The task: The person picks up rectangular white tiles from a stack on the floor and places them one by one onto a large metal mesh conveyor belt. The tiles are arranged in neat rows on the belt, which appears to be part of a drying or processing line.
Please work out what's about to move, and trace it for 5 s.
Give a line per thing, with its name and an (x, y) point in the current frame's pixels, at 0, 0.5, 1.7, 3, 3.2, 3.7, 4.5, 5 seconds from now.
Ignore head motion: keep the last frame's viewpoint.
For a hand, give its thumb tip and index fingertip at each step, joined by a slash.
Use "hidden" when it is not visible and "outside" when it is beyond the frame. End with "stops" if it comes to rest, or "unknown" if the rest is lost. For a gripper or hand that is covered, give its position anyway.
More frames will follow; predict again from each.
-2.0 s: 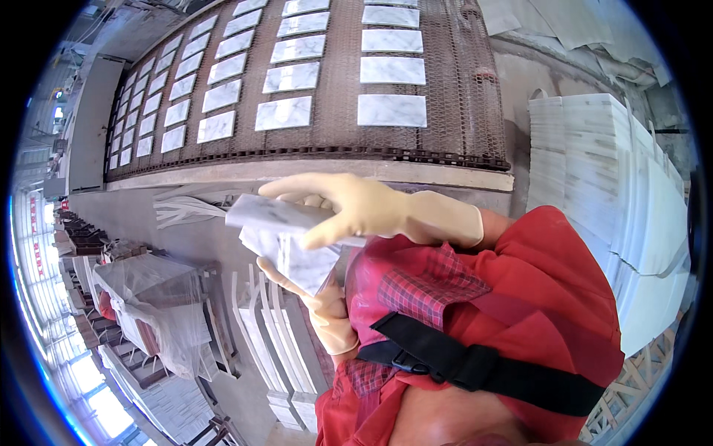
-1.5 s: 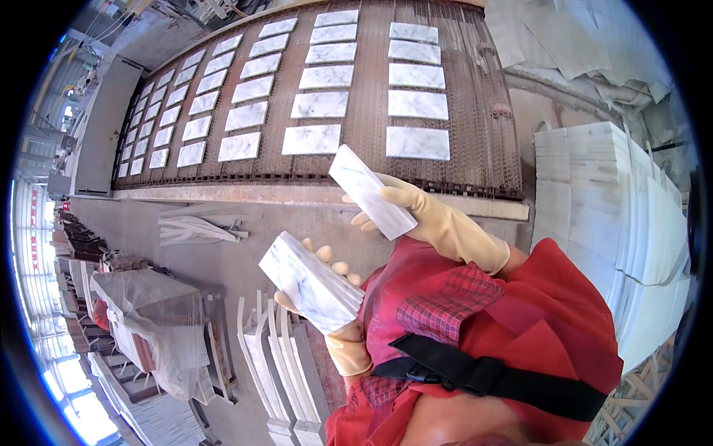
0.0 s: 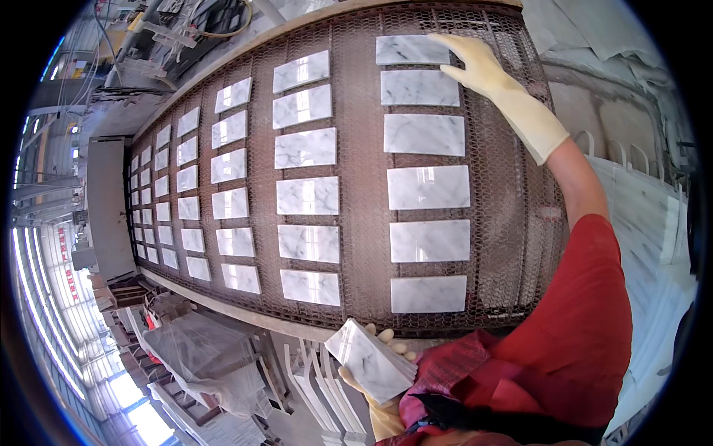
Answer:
white marble tile: (412, 50) (412, 50) (409, 51) (413, 85) (413, 85) (413, 85) hidden hidden
white marble tile stack, thinning to one tile: (371, 360) (373, 372) (379, 373) (371, 388) (363, 374) (378, 374) (406, 372) (397, 374)
white marble tile: hidden hidden hidden hidden hidden hidden (433, 381) (530, 292)
white marble tile: hidden hidden hidden hidden hidden hidden (438, 379) (534, 286)
white marble tile: hidden hidden hidden hidden hidden hidden (438, 392) (533, 304)
left hand: (331, 372)/(367, 327) (337, 384)/(368, 340) (343, 385)/(372, 342) (356, 402)/(369, 356) (369, 380)/(363, 351) (392, 382)/(362, 358) (409, 388)/(403, 343) (371, 390)/(386, 341)
right hand: (444, 65)/(431, 37) (455, 98)/(445, 71) (438, 64)/(434, 46) (400, 398)/(365, 369) (392, 405)/(361, 357) (403, 406)/(375, 350) (436, 396)/(413, 341) (524, 305)/(532, 239)

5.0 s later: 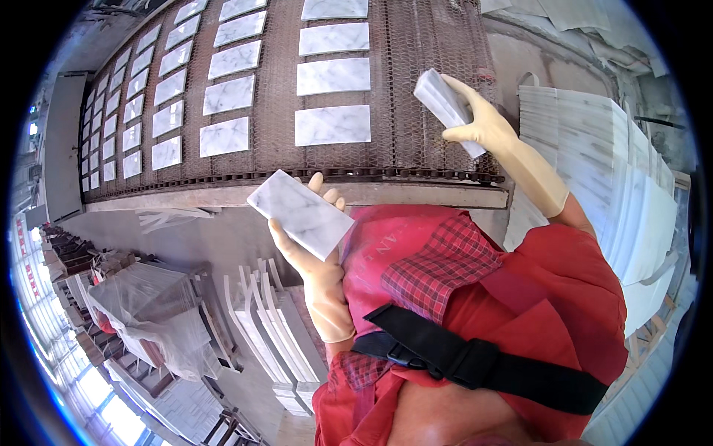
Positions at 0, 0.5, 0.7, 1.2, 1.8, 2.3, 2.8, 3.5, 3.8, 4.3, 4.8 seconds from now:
white marble tile stack, thinning to one tile: (301, 214) (311, 210) (316, 210) (318, 213) (323, 210) (326, 212) (332, 211) (339, 217) (341, 212) (345, 180) (371, 121)
white marble tile: (446, 114) (445, 133) (446, 132) hidden hidden hidden (442, 134) stops
white marble tile: (450, 108) (446, 127) (447, 126) (444, 104) (446, 87) stops
white marble tile: (448, 111) (445, 129) (446, 129) (453, 132) (453, 132) (453, 132) (445, 130) (442, 54) (439, 52) stops
left hand: (265, 221)/(292, 180) (274, 214)/(304, 177) (278, 214)/(307, 178) (282, 218)/(309, 183) (288, 213)/(315, 180) (290, 215)/(316, 181) (298, 212)/(323, 182) (305, 219)/(327, 188) (308, 213)/(331, 186) (332, 177)/(332, 164) (376, 136)/(346, 116)
right hand: (445, 141)/(444, 78) (462, 152)/(438, 104) (464, 153)/(437, 104) (462, 128)/(437, 84) (458, 107)/(435, 67) (460, 125)/(443, 85) (459, 154)/(432, 109) (453, 74)/(431, 37) (453, 72)/(428, 36) (422, 113)/(400, 61) (396, 165)/(367, 115)

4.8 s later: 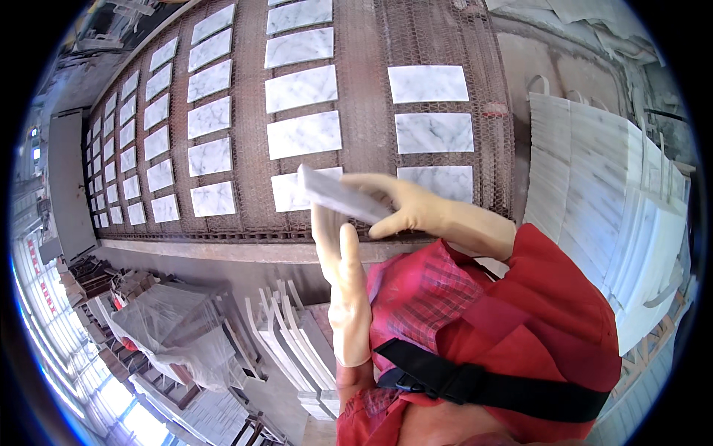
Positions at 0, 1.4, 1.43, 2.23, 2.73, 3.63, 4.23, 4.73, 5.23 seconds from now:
white marble tile stack, thinning to one tile: (343, 196) (400, 41) (400, 41) (400, 41) hidden hidden hidden hidden hidden
left hand: (345, 224)/(319, 189) (337, 263)/(330, 237) (338, 264)/(333, 238) (295, 314)/(318, 301) (271, 351)/(278, 333) (287, 392)/(284, 383) (235, 389)/(235, 381) (257, 390)/(259, 382) (291, 381)/(296, 378)
right hand: (372, 241)/(342, 180) (456, 33)/(428, 9) (457, 34)/(430, 10) (338, 156)/(313, 136) (232, 304)/(213, 296) (263, 377)/(259, 384) (228, 365)/(228, 370) (255, 378)/(257, 382) (299, 394)/(294, 400)

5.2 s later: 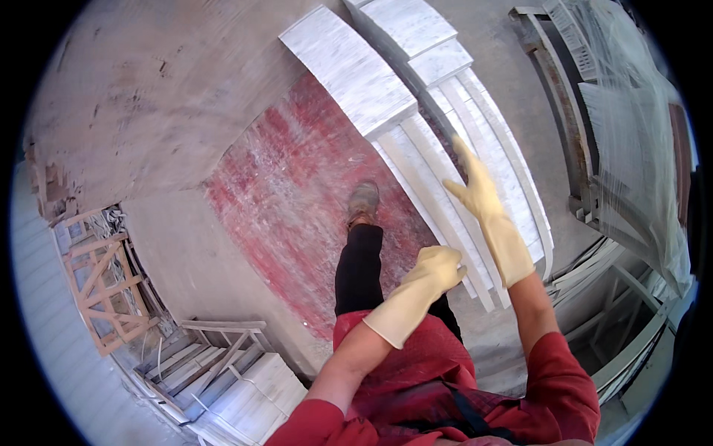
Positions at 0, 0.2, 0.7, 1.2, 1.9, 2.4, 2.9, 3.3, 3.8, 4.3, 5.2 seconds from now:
bundle of white tiles: (389, 115) (389, 115) (378, 108) (375, 122) (452, 232) (474, 270) (473, 263) (474, 241) (466, 233) (465, 231) (467, 240)
bundle of white tiles: hidden hidden (371, 86) (371, 86) (371, 86) (371, 86) (371, 86) (371, 86) (366, 82) (369, 92) (411, 161)
left hand: (465, 267)/(455, 265) (470, 250)/(459, 247) (473, 250)/(466, 241) (478, 250)/(468, 238) (481, 319)/(477, 307) (480, 320)/(476, 311) (484, 305)/(480, 296) (482, 272)/(480, 263) (477, 260)/(476, 248) (477, 256)/(477, 245) (486, 274)/(482, 265)
right hand: (447, 182)/(457, 137) (415, 128)/(418, 81) (400, 117)/(392, 71) (404, 128)/(366, 97) (471, 248)/(442, 209) (494, 276)/(466, 252) (479, 247)/(454, 232) (401, 94)/(380, 56) (388, 86)/(369, 49) (389, 93)/(357, 70) (417, 171)/(382, 138)

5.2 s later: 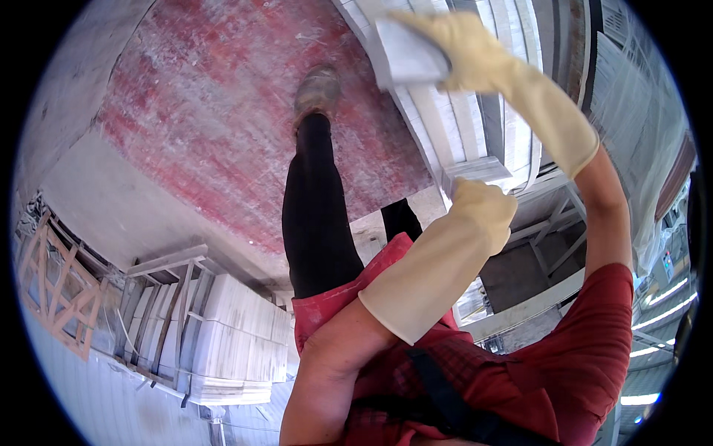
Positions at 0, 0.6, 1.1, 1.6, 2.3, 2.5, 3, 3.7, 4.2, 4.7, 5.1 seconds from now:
bundle of white tiles: (477, 175) (482, 183) (481, 174) (467, 156) (468, 146) (470, 151) (477, 176) (479, 177) (472, 142) (469, 132) (468, 132)
bundle of white tiles: (410, 51) (456, 148) (459, 135) (462, 121) stops
bundle of white tiles: hidden hidden hidden outside outside outside outside (441, 96) (448, 74) stops
left hand: (502, 232)/(495, 214) (489, 244)/(486, 228) (505, 224)/(500, 206) (509, 202)/(505, 176) (516, 190)/(510, 164) (513, 192)/(509, 167) (501, 228)/(498, 216) (501, 231)/(497, 214) (516, 200)/(512, 179) (510, 172)/(503, 152) (508, 168)/(503, 142)
right hand: (427, 71)/(378, 12) (479, 156)/(437, 118) (467, 112)/(437, 82) unknown

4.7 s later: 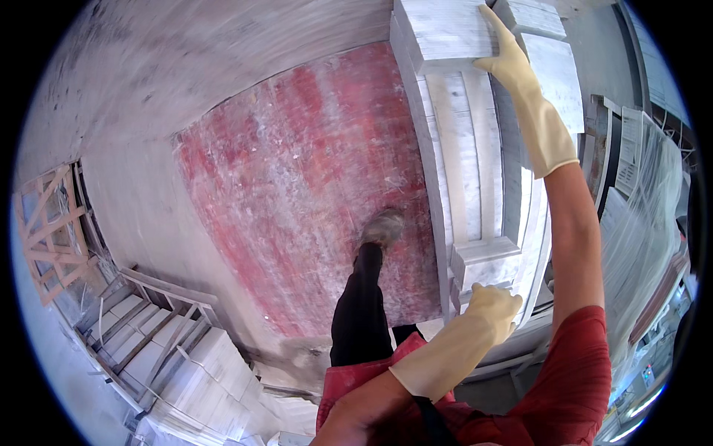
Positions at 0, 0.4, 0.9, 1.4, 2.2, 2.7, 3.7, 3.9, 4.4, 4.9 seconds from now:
bundle of white tiles: (486, 291) (485, 291) (487, 291) (483, 322) (477, 294) (477, 294) hidden hidden hidden hidden
bundle of white tiles: (455, 42) (449, 54) (496, 164) (518, 279) (509, 365) (518, 355) (489, 276) (492, 276) (501, 284) (498, 311)
bundle of white tiles: hidden (441, 19) (441, 19) (441, 19) (441, 19) (441, 19) (432, 17) (427, 13) (434, 22) (459, 101)
left hand: (507, 326)/(506, 312) (507, 324)/(508, 306) (503, 335)/(502, 317) (490, 368)/(481, 360) (517, 360)/(505, 324) (525, 355)/(522, 304) (503, 259)/(479, 227) (505, 259)/(479, 227) (512, 266)/(488, 235) (510, 286)/(505, 253)
right hand: (430, 52)/outside (481, 75)/(472, 27) (407, 69)/(375, 15) (488, 248)/(516, 174) (508, 372)/(516, 334) (598, 314)/(618, 290) (412, 19)/outside (410, 18)/outside (412, 19)/(400, 3) (482, 135)/(487, 95)

